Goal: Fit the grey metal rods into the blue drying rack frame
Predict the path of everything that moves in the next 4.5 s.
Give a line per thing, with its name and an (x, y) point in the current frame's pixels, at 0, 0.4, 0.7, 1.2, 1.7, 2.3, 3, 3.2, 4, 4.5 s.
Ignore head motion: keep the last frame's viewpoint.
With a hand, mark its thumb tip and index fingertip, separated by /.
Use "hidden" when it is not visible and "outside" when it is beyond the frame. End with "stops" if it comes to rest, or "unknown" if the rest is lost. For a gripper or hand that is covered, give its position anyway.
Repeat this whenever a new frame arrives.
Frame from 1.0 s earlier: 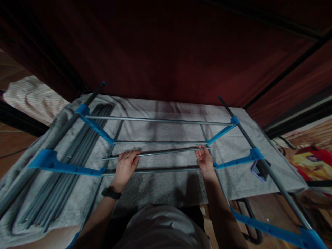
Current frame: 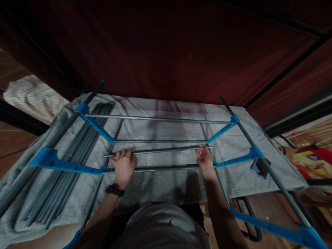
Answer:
grey metal rod: (159, 151) (160, 151) (160, 150) (161, 150) (162, 149) (163, 147) (160, 148) (159, 148) (154, 148) (153, 148)

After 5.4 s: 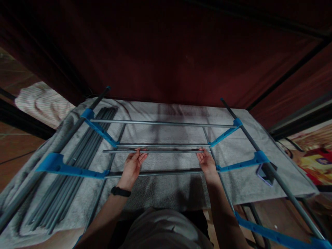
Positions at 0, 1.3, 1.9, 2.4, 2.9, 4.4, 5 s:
grey metal rod: (157, 151) (161, 152) (162, 152) (162, 152) (163, 152) (157, 145) (150, 143)
left hand: (140, 150)/(136, 155) (140, 151)/(138, 153) (140, 151)/(138, 152) (141, 152)/(138, 153) (133, 151)/(134, 152) (136, 143)/(136, 139) (150, 143)/(146, 141)
right hand: (203, 150)/(204, 150) (204, 152)/(206, 151) (204, 152)/(206, 151) (204, 153)/(206, 152) (205, 151)/(207, 152) (209, 157)/(212, 155) (199, 154)/(200, 152)

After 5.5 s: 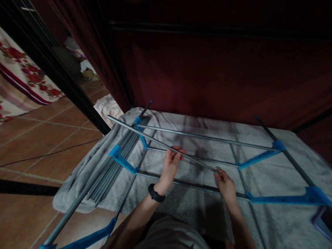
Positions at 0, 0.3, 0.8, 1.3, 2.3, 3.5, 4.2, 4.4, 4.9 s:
grey metal rod: (170, 147) (168, 148) (182, 150) (190, 158) (193, 162) (190, 163) stops
left hand: (181, 152)/(179, 149) (180, 152)/(177, 149) (188, 150)/(184, 148) (199, 160)/(196, 159) (166, 159)/(168, 158) (160, 156)/(159, 156) (155, 155)/(156, 156) stops
right hand: (215, 174)/(218, 172) (215, 174)/(215, 170) (228, 171)/(228, 168) (245, 173)/(245, 176) (235, 168)/(235, 173) (232, 171)/(234, 172) (234, 174)/(236, 173) (237, 173)/(237, 173) (235, 174)/(238, 175)

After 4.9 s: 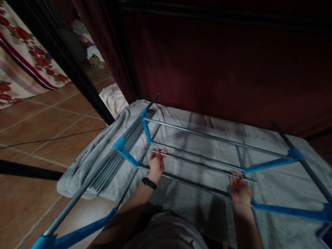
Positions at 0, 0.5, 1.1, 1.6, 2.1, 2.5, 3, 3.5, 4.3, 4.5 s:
grey metal rod: (195, 163) (196, 163) (191, 159) (191, 158) (191, 158) (191, 158) (191, 158) (188, 158) stops
left hand: (159, 151)/(159, 150) (160, 150)/(160, 151) (162, 151)/(162, 150) (164, 152)/(163, 151) (164, 151)/(164, 151) (165, 152)/(165, 151) (164, 152)/(166, 150) (166, 152)/(167, 151) (169, 151)/(165, 154) (169, 151)/(165, 154)

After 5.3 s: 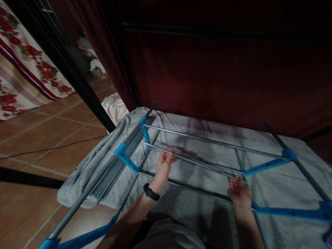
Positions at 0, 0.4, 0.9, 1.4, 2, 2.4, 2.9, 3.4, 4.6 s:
grey metal rod: (188, 159) (184, 153) (180, 127) (211, 165) (204, 168) (185, 168) (186, 165) (189, 165) (193, 164)
left hand: (172, 151)/(171, 152) (188, 154)/(190, 153) (183, 131)/(186, 124) (214, 168)/(219, 165) (188, 172)/(187, 169) (182, 169)/(180, 169) (175, 165)/(177, 165) (166, 161)/(168, 160) (155, 152)/(153, 151)
right hand: (239, 180)/(241, 180) (231, 175)/(231, 175) (226, 176)/(224, 175) (226, 175)/(226, 174) (228, 176)/(228, 176) (231, 176)/(232, 174) (234, 173)/(236, 177) (238, 176)/(240, 177) (239, 180)/(241, 181)

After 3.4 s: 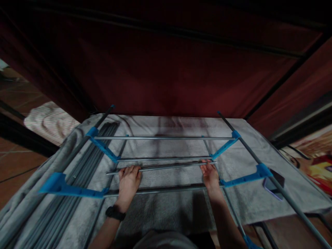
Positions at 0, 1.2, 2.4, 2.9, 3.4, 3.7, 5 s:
grey metal rod: (164, 167) (168, 165) (163, 162) (164, 162) (166, 162) (169, 163) (155, 164)
left hand: (138, 172)/(141, 169) (122, 165)/(120, 166) (129, 166)/(125, 167) (128, 168)/(126, 167) (127, 170)/(124, 167) unknown
right hand: (207, 163)/(209, 163) (209, 165)/(211, 165) (205, 159)/(206, 159) (205, 157)/(206, 159) (210, 157)/(210, 156) (213, 156)/(214, 157) unknown

